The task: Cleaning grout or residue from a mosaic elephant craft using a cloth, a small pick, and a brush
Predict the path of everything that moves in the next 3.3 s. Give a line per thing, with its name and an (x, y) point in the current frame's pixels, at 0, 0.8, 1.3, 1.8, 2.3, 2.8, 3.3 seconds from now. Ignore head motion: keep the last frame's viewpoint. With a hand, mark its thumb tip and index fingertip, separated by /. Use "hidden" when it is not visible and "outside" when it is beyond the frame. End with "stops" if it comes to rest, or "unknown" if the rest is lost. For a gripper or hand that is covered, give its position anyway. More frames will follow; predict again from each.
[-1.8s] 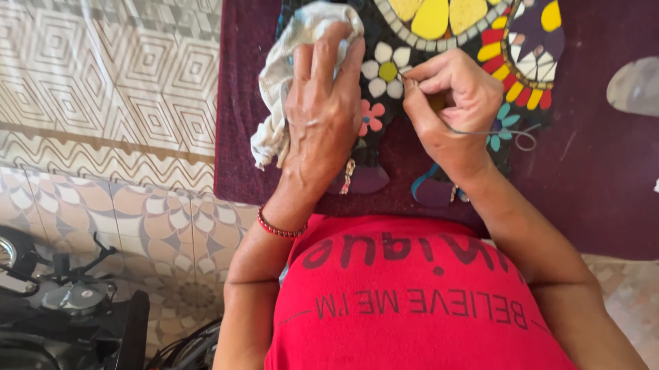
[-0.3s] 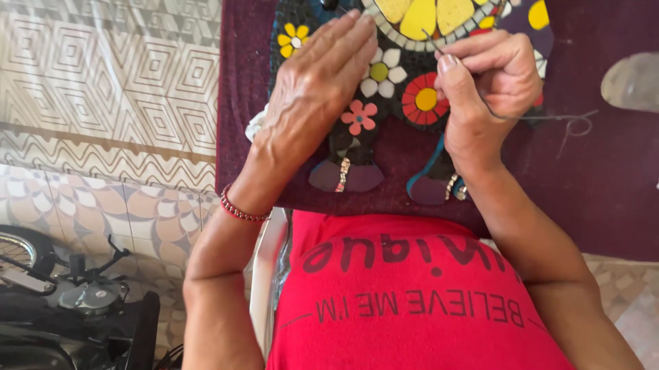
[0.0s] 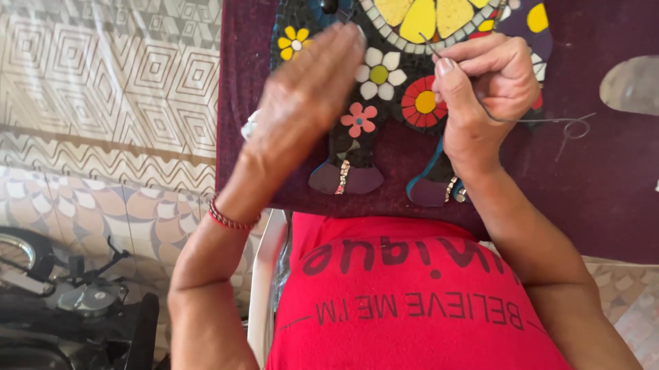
white cloth rag: (250, 125) (250, 129) (251, 128) (250, 127) (250, 127) (303, 42) (307, 105)
metal wire pick with looped end: (512, 119) (474, 122) (474, 120) (473, 117) (475, 117) (481, 118) (648, 129)
left hand: (351, 82)/(370, 52) (305, 39)/(321, 18) (304, 40)/(322, 19) (304, 44)/(322, 18) (300, 44)/(322, 18) (298, 60)/(294, 8) (391, 113)/(401, 82)
right hand: (446, 56)/(467, 75) (409, 76)/(418, 95) (408, 76)/(415, 94) (406, 73)/(414, 92) (406, 73)/(416, 88) (413, 77)/(419, 93) (584, 72)/(610, 89)

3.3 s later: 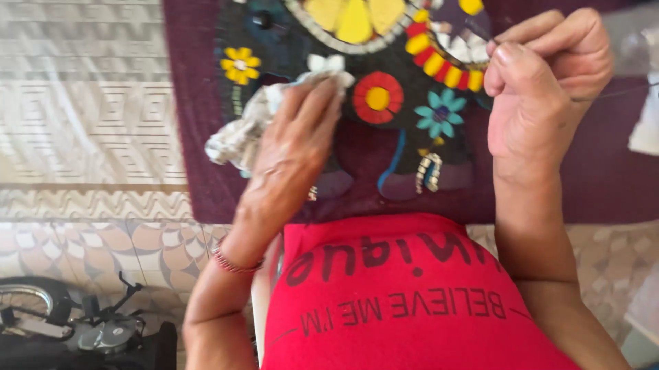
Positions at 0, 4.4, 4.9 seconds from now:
white cloth rag: (252, 123) (413, 135) (395, 125)
metal wire pick with looped end: (577, 95) (596, 176) (598, 191)
left hand: (336, 117)/(339, 87) (466, 125)/(453, 82) (465, 92)/(432, 50)
right hand: (506, 49)/(536, 61) (559, 129)/(542, 149) (557, 133)/(560, 140)

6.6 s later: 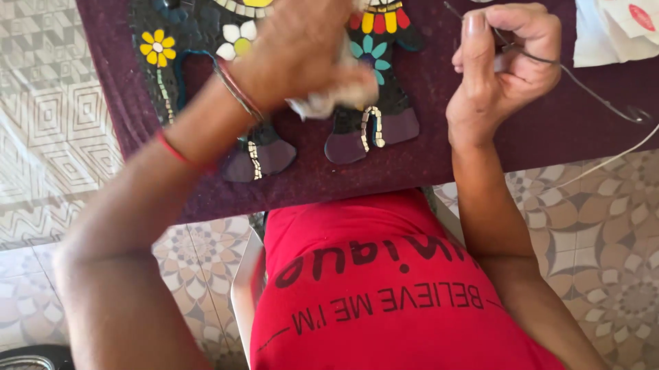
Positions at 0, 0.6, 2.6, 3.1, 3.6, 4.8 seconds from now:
white cloth rag: (364, 102) (334, 131) hidden hidden (195, 8) (196, 6)
metal wire pick with looped end: (551, 63) (555, 55) (506, 49) (451, 20) outside outside
right hand: (478, 13)/(488, 25) (478, 0)/(493, 33) (434, 17)/(454, 32) outside outside outside

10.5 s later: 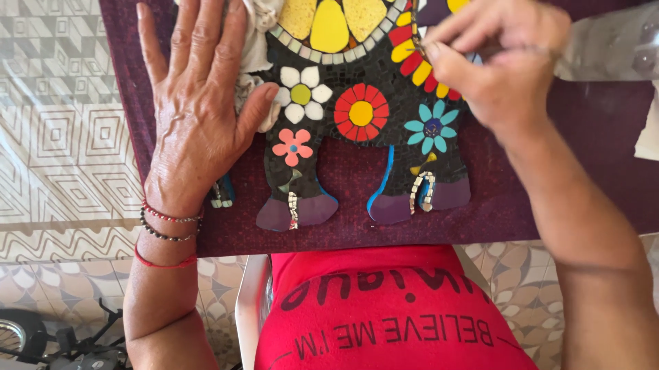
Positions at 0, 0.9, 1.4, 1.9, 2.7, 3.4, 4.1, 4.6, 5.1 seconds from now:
white cloth rag: (256, 49) (255, 50) (255, 50) (255, 49) (254, 101) (461, 77) (444, 25) (351, 103) (311, 125)
metal wire pick with looped end: (520, 47) (524, 36) (520, 39) (524, 42) (528, 187) (589, 190) (595, 196) (588, 187) (581, 189)
left hand: (278, 80)/(239, 1) (278, 80)/(240, 2) (277, 79)/(240, 2) (278, 76)/outside outside/(247, 18) (424, 195)/(451, 77) (488, 187)/(490, 51) (387, 166)/(345, 30) (346, 90)/outside
right hand: (425, 39)/(446, 59) (422, 44)/(451, 55) (413, 49)/(440, 57) (420, 45)/(449, 57) (444, 138)/(465, 165) (552, 132)/(567, 162) (568, 134)/(577, 166) (562, 127)/(572, 159) (547, 129)/(559, 163)

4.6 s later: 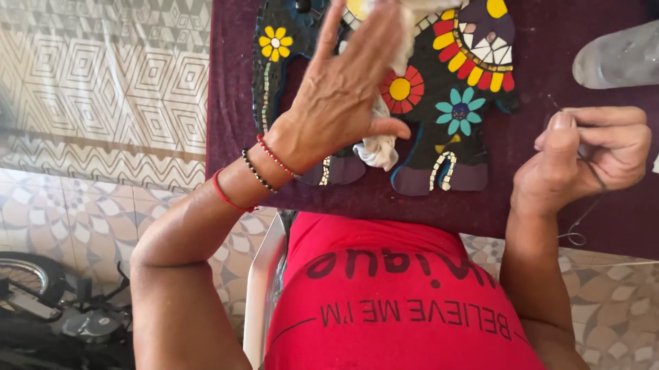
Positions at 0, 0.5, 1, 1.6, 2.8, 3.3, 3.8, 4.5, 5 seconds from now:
white cloth rag: (391, 77) (353, 96) (394, 132) (374, 115) (367, 26) stops
metal wire pick with looped end: (591, 170) (584, 171) (579, 168) (497, 35) (488, 21) (481, 19) (477, 21) (470, 28) (468, 22)
left hand: (413, 136)/(396, 16) (389, 68)/outside (465, 118)/outside (415, 93)/outside (411, 94)/outside stops
right hand: (571, 114)/(579, 144) (558, 115)/(566, 146) (546, 112)/(560, 139) outside/(455, 13) outside/(440, 5) outside/(433, 4) outside/(435, 3) outside/(444, 5) outside/(438, 2)

